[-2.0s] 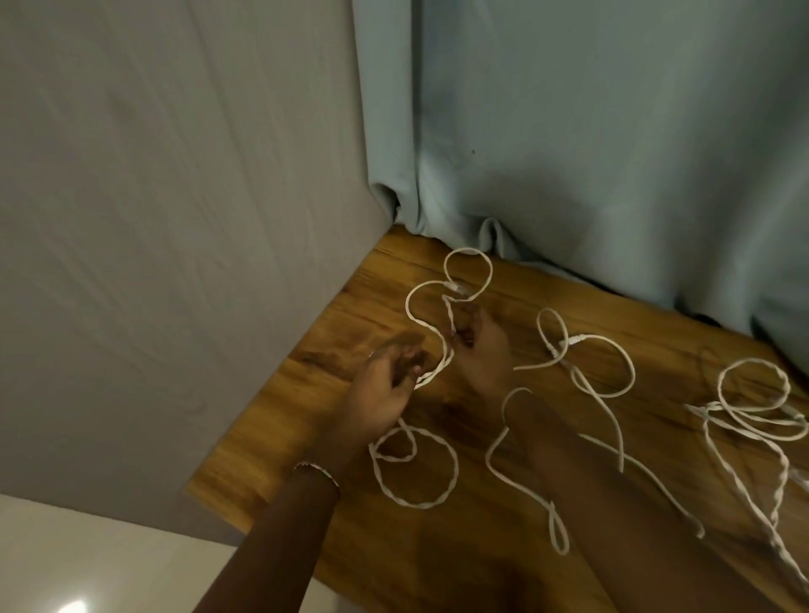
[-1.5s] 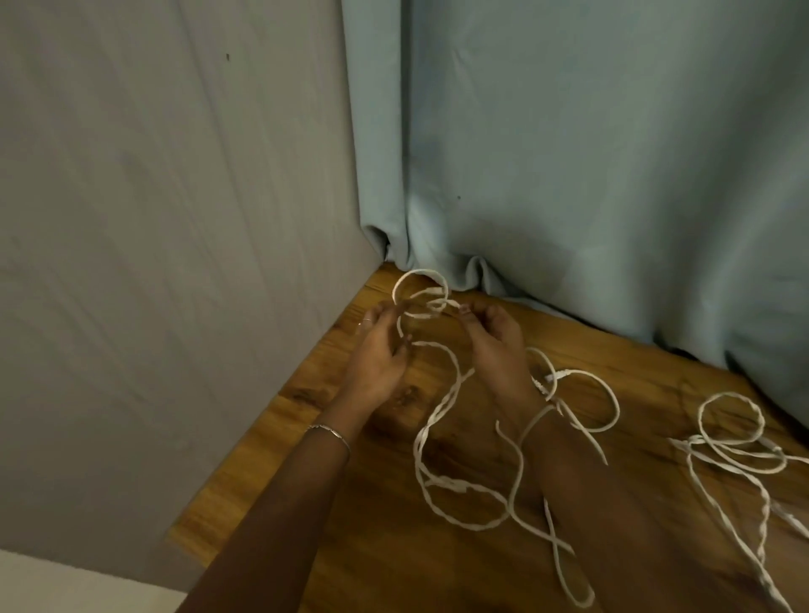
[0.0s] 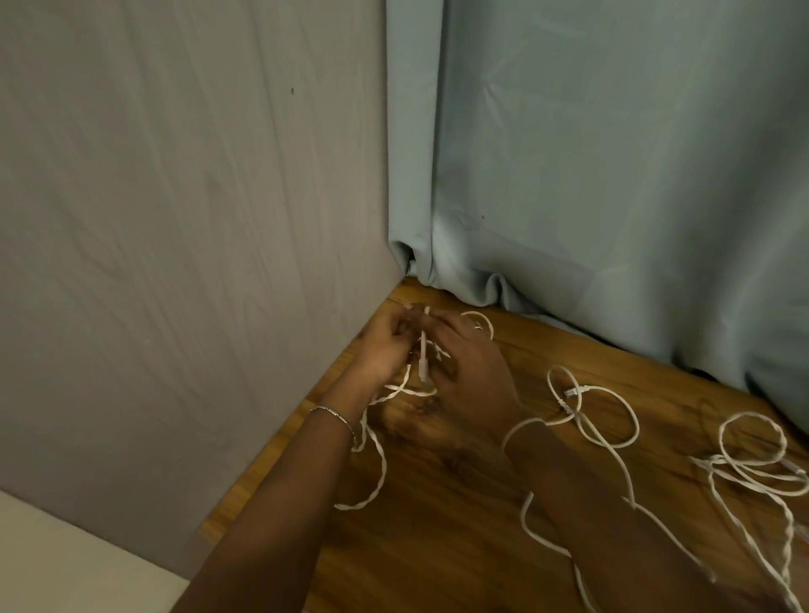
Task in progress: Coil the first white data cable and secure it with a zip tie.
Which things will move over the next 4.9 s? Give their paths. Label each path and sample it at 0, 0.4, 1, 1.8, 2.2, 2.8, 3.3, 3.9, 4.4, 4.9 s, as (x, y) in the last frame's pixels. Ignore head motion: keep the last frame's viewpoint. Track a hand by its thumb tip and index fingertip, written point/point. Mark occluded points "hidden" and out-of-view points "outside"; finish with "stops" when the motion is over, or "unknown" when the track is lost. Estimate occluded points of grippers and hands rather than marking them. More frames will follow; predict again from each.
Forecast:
white twisted data cable: (411, 379) (423, 371) (430, 374) (427, 440) (460, 412) (461, 376) (415, 358) (424, 398) (442, 380) (422, 345)
left hand: (416, 320)/(426, 313) (421, 315)/(442, 325) (435, 310)/(451, 328) (380, 289)/(404, 292) (406, 316)/(412, 339) (398, 294)/(409, 325) (383, 266)/(399, 281) (423, 322)/(412, 350) (426, 343)/(404, 368) (398, 294)/(376, 322)
right hand: (426, 357)/(412, 306) (435, 374)/(417, 335) (441, 344)/(429, 329) (396, 397)/(406, 427) (410, 331)/(415, 341) (420, 309)/(422, 318) (415, 375)/(417, 362) (451, 368)/(438, 355) (444, 373)/(439, 347) (451, 342)/(447, 342)

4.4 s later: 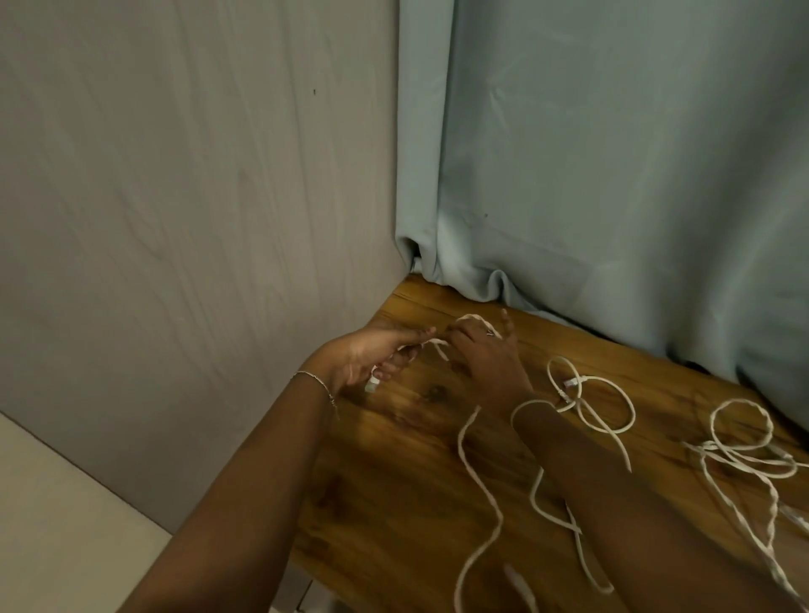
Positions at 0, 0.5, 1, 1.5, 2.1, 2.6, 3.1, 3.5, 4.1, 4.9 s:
white twisted data cable: (449, 367) (430, 333) (409, 314) (406, 306) (417, 328) (421, 331) (421, 315) (433, 333) (442, 341) (458, 373)
left hand: (435, 331)/(414, 354) (408, 283)/(389, 309) (359, 266)/(355, 283) (379, 244)/(364, 263) (402, 283)/(384, 296) (408, 284)/(390, 296) (410, 257)/(392, 270) (428, 285)/(412, 298) (453, 282)/(457, 295) (447, 283)/(452, 299)
right hand: (450, 360)/(445, 337) (457, 331)/(453, 332) (464, 335)/(463, 368) (466, 377)/(472, 378) (438, 332)/(435, 315) (449, 312)/(444, 324) (432, 379)/(435, 362) (425, 336)/(432, 313) (446, 344)/(441, 341) (432, 330)/(458, 346)

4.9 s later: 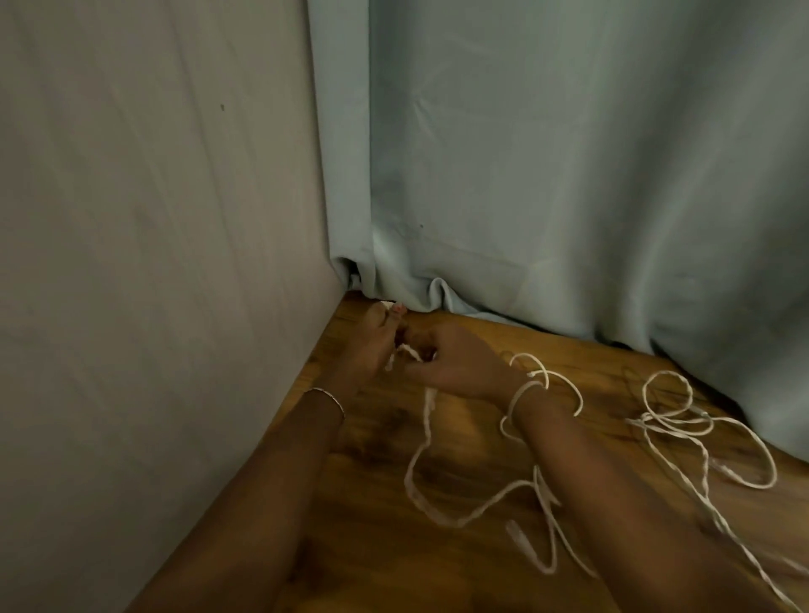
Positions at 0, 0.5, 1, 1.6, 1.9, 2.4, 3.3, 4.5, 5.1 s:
white twisted data cable: (423, 398) (446, 385) (418, 350) (416, 357) (401, 360) (407, 367) (406, 385) (453, 420) (456, 416)
left hand: (397, 303)/(403, 318) (426, 310)/(421, 359) (386, 283)/(397, 318) (386, 275)/(418, 280) (393, 300)/(407, 309) (396, 335)/(399, 358) (387, 334)/(419, 353) (433, 376)/(454, 411) (440, 376)/(464, 427)
right hand: (392, 361)/(421, 371) (439, 329)/(439, 325) (419, 350)/(419, 333) (403, 397)/(399, 392) (389, 414)/(383, 403) (410, 376)/(407, 375) (406, 390)/(404, 382) (456, 400)/(470, 415) (477, 383)/(468, 382)

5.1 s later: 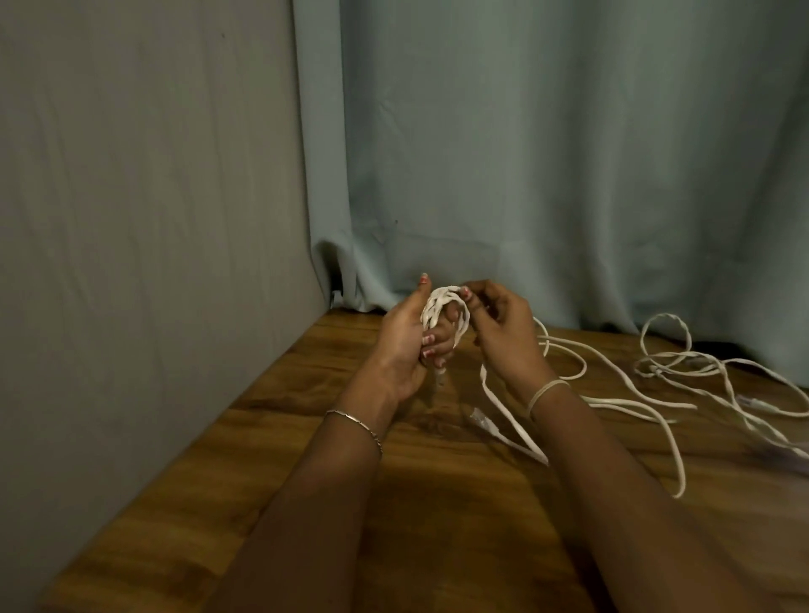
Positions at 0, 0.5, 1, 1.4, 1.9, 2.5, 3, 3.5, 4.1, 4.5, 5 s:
white twisted data cable: (447, 326) (407, 313) (428, 330) (450, 334) (446, 333) (385, 333) (389, 327) (424, 338) (428, 367) (428, 363) (434, 360)
left hand: (424, 274)/(456, 319) (379, 269)/(418, 277) (410, 292)/(438, 318) (441, 287)/(474, 349) (439, 284)/(451, 322) (348, 297)/(374, 301) (370, 291)/(391, 299) (402, 286)/(459, 317) (393, 284)/(470, 354) stops
right hand: (464, 293)/(454, 291) (424, 383)/(427, 383) (447, 302)/(451, 316) (456, 298)/(474, 307) (471, 316)/(457, 310) (424, 374)/(416, 372) (406, 359)/(392, 344) (428, 341)/(429, 329) (414, 355)/(419, 343) (412, 347)/(419, 335) (409, 345)/(422, 338)

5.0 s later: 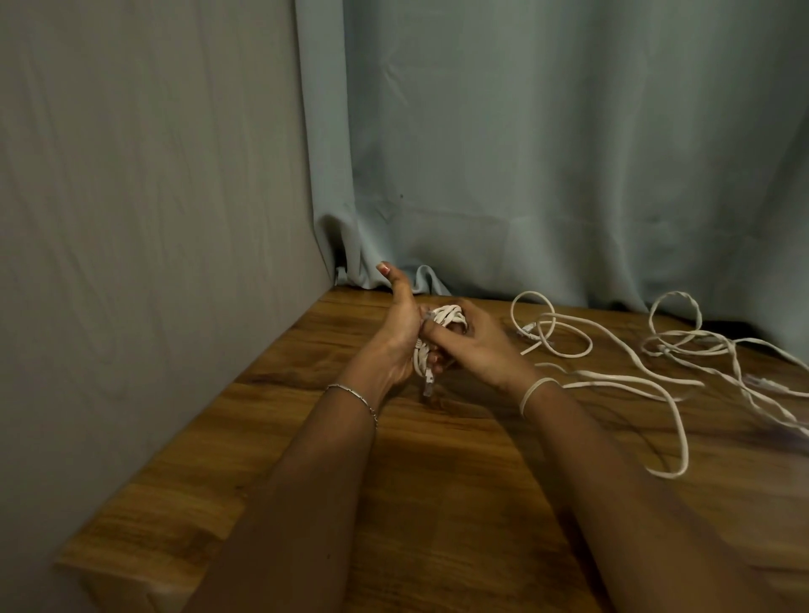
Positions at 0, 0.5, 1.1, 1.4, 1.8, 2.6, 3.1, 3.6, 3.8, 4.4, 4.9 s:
white twisted data cable: (437, 336) (452, 336) (466, 327) (472, 327) (455, 329) (456, 327) (454, 330) (453, 328) (456, 321) (464, 321) (522, 337)
left hand: (399, 256)/(472, 326) (439, 272)/(462, 309) (485, 330)/(474, 301) (477, 325)/(470, 299) (460, 309)/(458, 306) (456, 303)/(455, 297) (451, 305)/(452, 306) (448, 303)/(450, 305) (449, 294)/(447, 300) (456, 293)/(459, 288) (513, 306)/(520, 301)
right hand: (412, 320)/(425, 314) (435, 304)/(439, 313) (472, 301)/(459, 307) (474, 299)/(460, 305) (476, 291)/(453, 304) (470, 297)/(460, 303) (477, 299)/(452, 304) (471, 299)/(469, 305) (479, 282)/(469, 289) (478, 285)/(476, 293) (560, 280)/(546, 292)

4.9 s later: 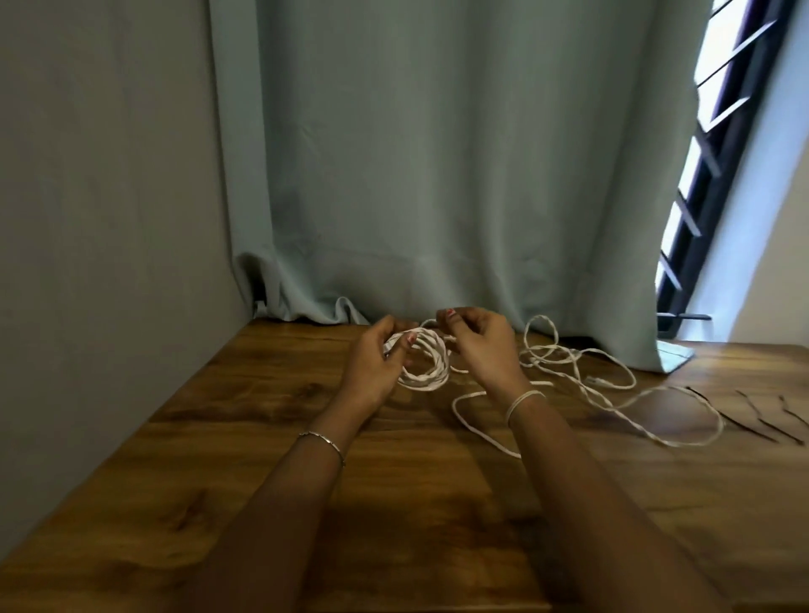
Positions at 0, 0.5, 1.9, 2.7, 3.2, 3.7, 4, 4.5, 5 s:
white twisted data cable: (420, 358) (569, 381) (650, 404) (560, 398) (394, 367) (396, 371) (400, 373) (393, 375) (391, 375)
black zip tie: (731, 417) (731, 417) (716, 387) (623, 293) (431, 322) (410, 359) (408, 364) (406, 371) (409, 396)
left hand: (411, 333)/(417, 329) (558, 352)/(560, 350) (631, 378)/(643, 368) (545, 369)/(547, 368) (379, 344)/(382, 339) (394, 347)/(398, 343) (402, 345)/(409, 340) (395, 340)/(392, 338) (398, 344)/(399, 348)
right hand: (444, 311)/(435, 321) (639, 360)/(619, 372) (737, 403)/(739, 405) (602, 309)/(607, 309) (418, 342)/(418, 333) (409, 369)/(404, 352) (411, 364)/(401, 342) (404, 360)/(401, 347) (399, 371)/(403, 354)

